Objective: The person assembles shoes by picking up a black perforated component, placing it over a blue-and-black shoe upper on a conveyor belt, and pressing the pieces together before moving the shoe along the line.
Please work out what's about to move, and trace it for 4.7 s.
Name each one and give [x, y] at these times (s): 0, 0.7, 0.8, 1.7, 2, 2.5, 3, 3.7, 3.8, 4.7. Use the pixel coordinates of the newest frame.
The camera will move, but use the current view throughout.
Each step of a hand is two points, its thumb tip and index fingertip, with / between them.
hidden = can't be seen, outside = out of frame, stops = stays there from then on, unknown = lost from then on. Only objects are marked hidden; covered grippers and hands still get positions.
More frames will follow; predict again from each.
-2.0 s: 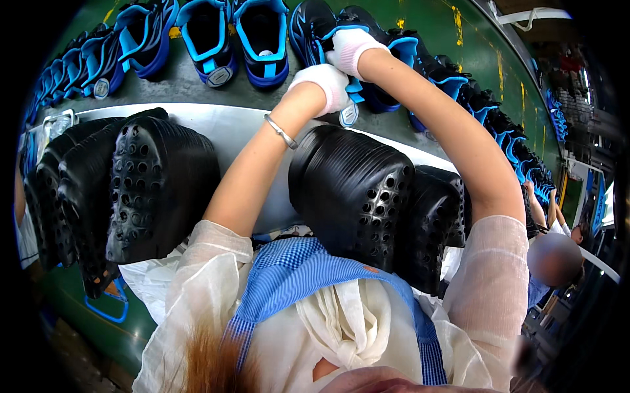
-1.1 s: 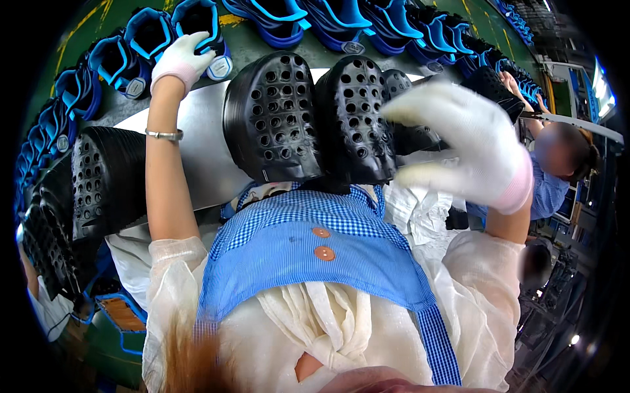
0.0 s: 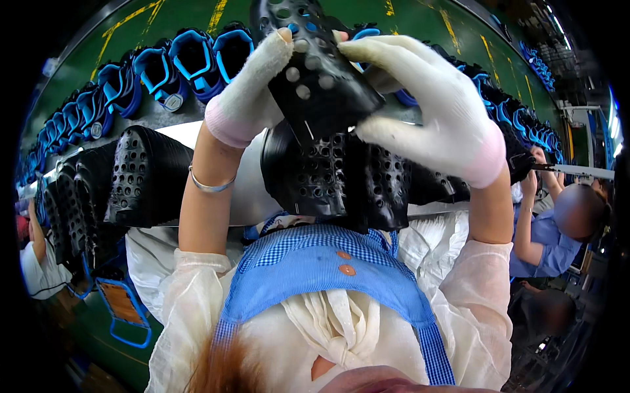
blue-and-black shoe: [292, 53] [286, 43] [286, 44] [272, 44] [272, 47] [266, 75] [232, 53] stops
blue-and-black shoe: [335, 66] [335, 66] [335, 66] [335, 66] [335, 66] [335, 66] [335, 66] hidden hidden [303, 47]
black perforated insert: [313, 69] [327, 51] [323, 49] hidden hidden hidden hidden hidden hidden hidden
black perforated insert: [321, 172] [321, 172] [321, 172] [321, 172] [321, 172] [321, 172] [346, 163] [332, 98] [328, 79] [349, 59]
left hand: [271, 36]/[336, 37] [319, 77]/[314, 63] [316, 84]/[311, 64] [304, 82]/[300, 83] [303, 83]/[301, 81] [278, 80]/[270, 75] [284, 92]/[277, 65] [296, 41]/[327, 39] [284, 31]/[313, 28] [325, 81]/[327, 69]
right hand: [372, 123]/[353, 52] [347, 61]/[369, 64] [344, 55]/[367, 56] [289, 52]/[290, 50] [289, 49]/[288, 45] [332, 133]/[334, 105] [376, 228]/[365, 177] [381, 167]/[380, 80] [369, 131]/[381, 60] [361, 47]/[375, 45]

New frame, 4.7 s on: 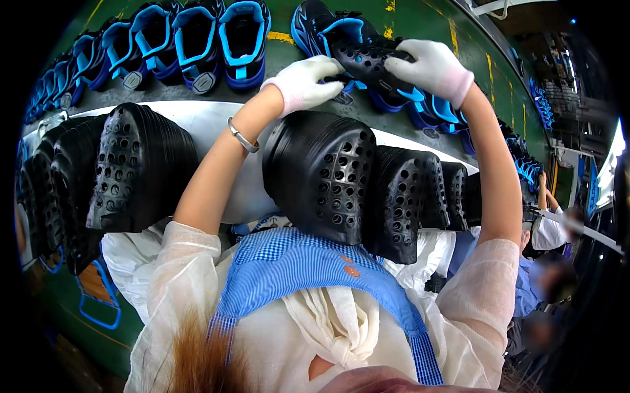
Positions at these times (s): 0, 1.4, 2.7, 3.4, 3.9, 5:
blue-and-black shoe: [323, 41] [315, 42] hidden [270, 45] stops
blue-and-black shoe: [389, 88] [389, 88] [389, 88] [389, 88] [353, 52] [344, 52]
black perforated insert: [404, 204] [404, 204] [377, 126] [408, 75] [381, 80] hidden
left hand: [337, 82]/[340, 69] [345, 84]/[325, 83] [370, 51]/[400, 77] [391, 90]/[386, 75] [359, 93]/[363, 82] [363, 102]/[352, 93]
right hand: [388, 59]/[402, 58] [367, 79]/[370, 71] [462, 235]/[488, 185] [451, 122]/[460, 125] [413, 87]/[428, 94] [343, 53]/[345, 54]

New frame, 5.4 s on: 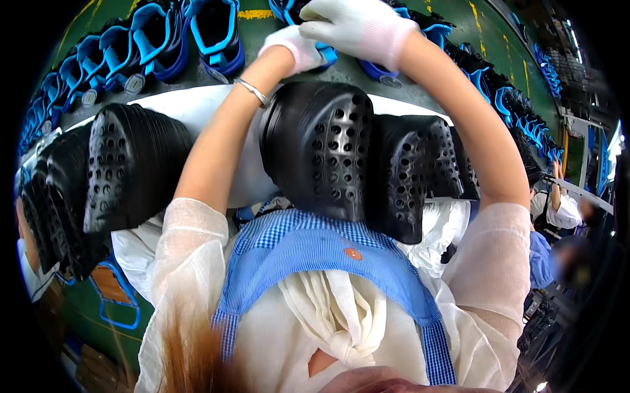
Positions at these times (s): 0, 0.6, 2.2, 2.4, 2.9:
blue-and-black shoe: [297, 20] [254, 11] hidden [207, 12] [207, 12]
blue-and-black shoe: [379, 64] [379, 64] [379, 64] [379, 64] [312, 9]
black perforated insert: [340, 155] [282, 114] [302, 19] [338, 34] [353, 20]
left hand: [325, 54]/[314, 46] [234, 24]/outside outside outside [318, 49]/[323, 29]
right hand: [308, 34]/[317, 29] [285, 187]/[283, 162] [340, 57]/[373, 51] [378, 47]/[393, 44] [383, 15]/[410, 25]

